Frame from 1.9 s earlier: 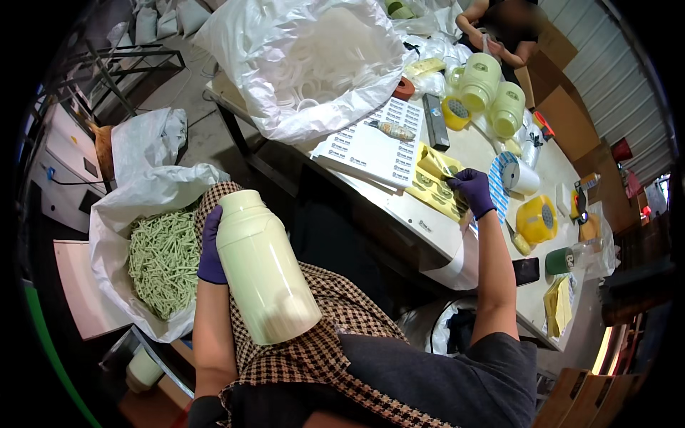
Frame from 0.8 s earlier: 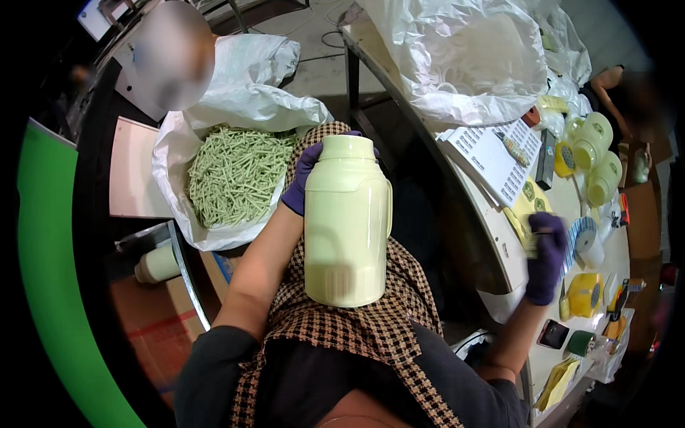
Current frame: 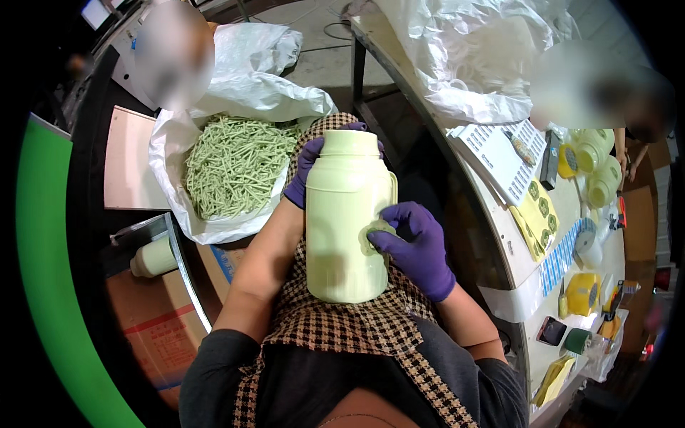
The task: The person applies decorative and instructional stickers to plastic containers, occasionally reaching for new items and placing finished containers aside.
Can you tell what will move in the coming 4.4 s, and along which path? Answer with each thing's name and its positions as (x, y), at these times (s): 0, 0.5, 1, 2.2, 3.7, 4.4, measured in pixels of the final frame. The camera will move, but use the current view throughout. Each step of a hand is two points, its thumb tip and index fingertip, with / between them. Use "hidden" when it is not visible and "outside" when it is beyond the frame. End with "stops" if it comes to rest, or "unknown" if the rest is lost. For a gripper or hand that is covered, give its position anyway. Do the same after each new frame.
pale green thermos shell: (348, 218) (360, 219) (380, 217) (380, 218) (402, 226) (620, 168)
left hand: (317, 137)/(363, 127) (315, 143)/(339, 137) (331, 139)/(361, 140) (376, 145)/(381, 138) (381, 219)/(390, 134) (259, 201)/(258, 183)
right hand: (376, 233)/(385, 218) (389, 291)/(388, 254) (511, 149)/(520, 131) (534, 163)/(537, 153) (513, 175)/(542, 145) (583, 190)/(589, 173)

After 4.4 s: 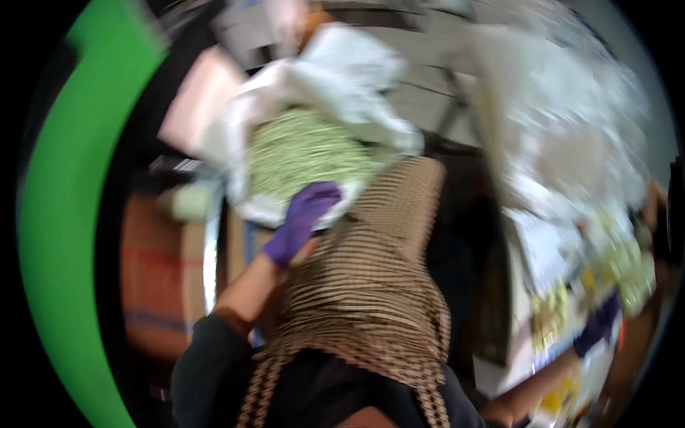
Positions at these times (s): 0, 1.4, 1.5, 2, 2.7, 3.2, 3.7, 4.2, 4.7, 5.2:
pale green thermos shell: (636, 285) (626, 339) stops
pale green thermos shell: (187, 202) (269, 232) (302, 237) (334, 192) (357, 185) (350, 198) (340, 197) (342, 202) (331, 192) (364, 207)
translucent white ring: hidden hidden hidden hidden hidden hidden (504, 175) (403, 219) (369, 220) hidden
left hand: (327, 203)/(332, 186) (255, 245)/(249, 224) (291, 240)/(284, 211) (298, 198)/(315, 193) (363, 203)/(346, 159) (357, 231)/(339, 174) (353, 229)/(329, 175) (357, 234)/(326, 160) (373, 244)/(370, 181) (374, 242)/(370, 189)
right hand: (599, 296)/(609, 284) (353, 272)/(363, 223) (340, 282)/(355, 228) (371, 231)/(379, 194) (372, 221)/(362, 196) (521, 158)/(523, 153) (520, 180)/(523, 168) (393, 241)/(397, 225) (369, 235)/(364, 226) (358, 256)/(356, 242)

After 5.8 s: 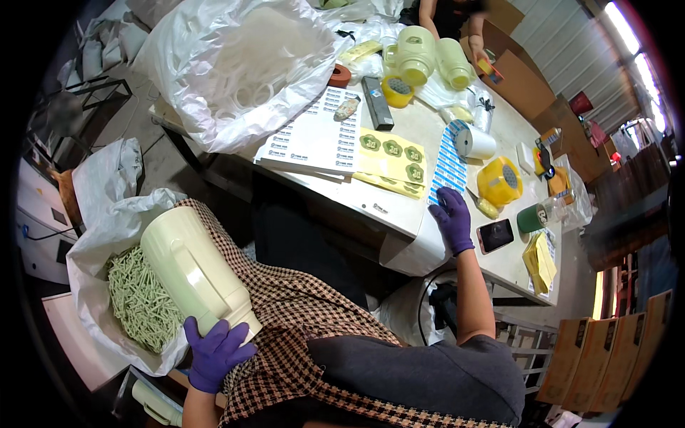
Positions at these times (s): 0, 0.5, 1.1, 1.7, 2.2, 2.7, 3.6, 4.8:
pale green thermos shell: (198, 274) (200, 275) (216, 268) (185, 270) (228, 282) (234, 280) (227, 282) (235, 279)
green flower-shaped sticker: hidden hidden hidden (358, 139) (374, 138) (366, 137) (243, 300) hidden
small blue and white sticker: hidden (433, 196) (190, 221) (145, 215) hidden hidden hidden hidden
yellow sheet of flower stickers: (392, 163) (392, 163) (392, 163) (392, 163) (385, 157) (380, 157) (376, 163) (376, 163)
left hand: (246, 346)/(252, 342) (257, 347)/(261, 344) (249, 324)/(274, 317) (234, 349)/(225, 333) (159, 257)/(192, 196) (172, 239)/(203, 193) (155, 243)/(195, 180) (193, 222)/(201, 229)
right hand: (431, 206)/(438, 192) (432, 204)/(438, 198) (191, 214)/(196, 214) (259, 188)/(261, 170) (374, 143)/(384, 139) (377, 141)/(376, 137) (264, 287)/(257, 273) (349, 102)/(366, 87)

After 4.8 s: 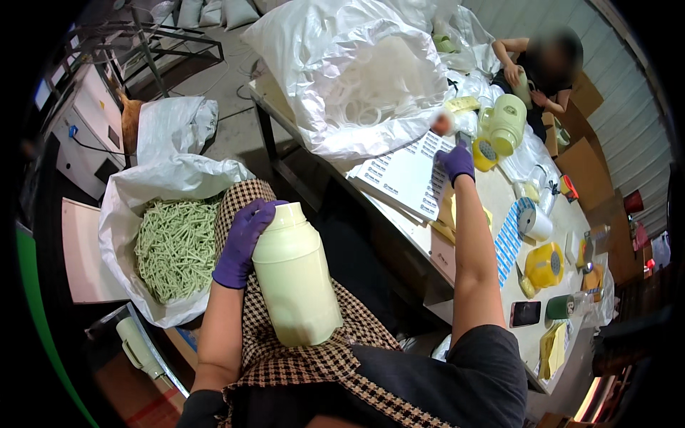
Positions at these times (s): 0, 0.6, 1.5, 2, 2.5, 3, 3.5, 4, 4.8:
pale green thermos shell: (294, 276) (294, 273) (314, 270) (290, 273) (288, 274) (286, 272) (294, 271) (377, 240) hidden
small black-text brand label: hidden hidden hidden (389, 210) (305, 255) (302, 254) (304, 253) (419, 231) hidden
left hand: (274, 208)/(278, 217) (273, 214)/(280, 210) (300, 200)/(299, 202) (258, 221)/(277, 231) (291, 249)/(281, 252) (292, 249)/(279, 250) (273, 271)/(264, 249) (239, 303)/(231, 286) (167, 371)/(166, 372)
right hand: (441, 151)/(459, 141) (409, 206)/(409, 194) (411, 197)/(404, 185) (395, 223)/(384, 208) (341, 258)/(309, 256) (342, 251)/(308, 252) (399, 195)/(404, 163) (442, 210)/(432, 195) (400, 211)/(396, 201)

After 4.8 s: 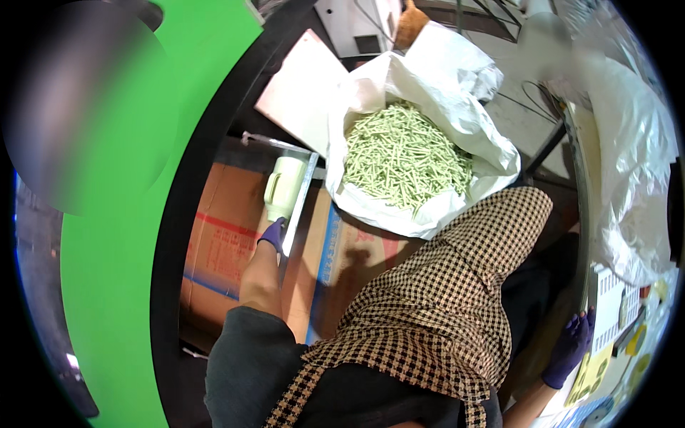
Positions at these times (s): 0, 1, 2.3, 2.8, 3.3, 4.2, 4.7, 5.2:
pale green thermos shell: (284, 188) (280, 190) (452, 193) (418, 191) (446, 229) (439, 226) (441, 235) (487, 242)
left hand: (284, 223)/(281, 223) (295, 198)/(271, 183) (460, 216)/(452, 170) (422, 225)/(372, 149) (450, 265)/(430, 177) (463, 275)/(482, 224) (448, 289)/(480, 235) (426, 302)/(436, 315)
right hand: (577, 322)/(584, 313) (529, 309)/(531, 291) (467, 277)/(475, 238) (628, 235)/(629, 235) (516, 284)/(526, 270) (455, 262)/(456, 254) (444, 287)/(447, 271) (548, 420)/(557, 421)

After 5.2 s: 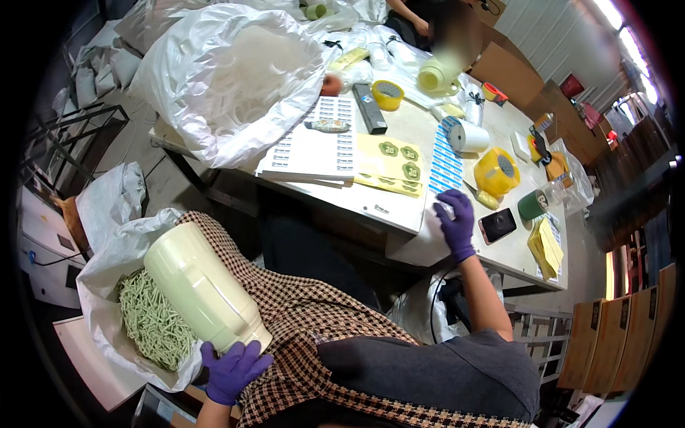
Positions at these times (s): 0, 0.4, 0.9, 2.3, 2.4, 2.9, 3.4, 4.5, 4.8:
pale green thermos shell: (207, 289) (208, 283) (224, 287) (234, 294) (249, 292) (247, 291) (246, 290) (236, 300) (238, 290)
green flower-shaped sticker: hidden hidden hidden (387, 157) (390, 154) (391, 157) (332, 230) (261, 303) (268, 282)
small blue and white sticker: hidden (443, 197) (230, 220) hidden hidden hidden hidden hidden hidden
yellow sheet of flower stickers: (389, 164) (389, 164) (389, 164) (377, 165) (379, 167) (382, 166) (376, 173) stops
left hand: (252, 356)/(258, 354) (254, 354)/(265, 353) (244, 338)/(269, 335) (162, 272)/(180, 220) (179, 253)/(204, 217) (176, 253)/(199, 220) (177, 248)/(200, 213) (169, 269)/(182, 241) (183, 246)/(200, 239)
right hand: (431, 209)/(436, 197) (442, 202)/(447, 198) (236, 212)/(235, 211) (387, 157)/(396, 146) (390, 153)/(396, 149) (397, 149)/(391, 150) (338, 219)/(330, 208) (307, 223)/(309, 196) (328, 135)/(321, 117)

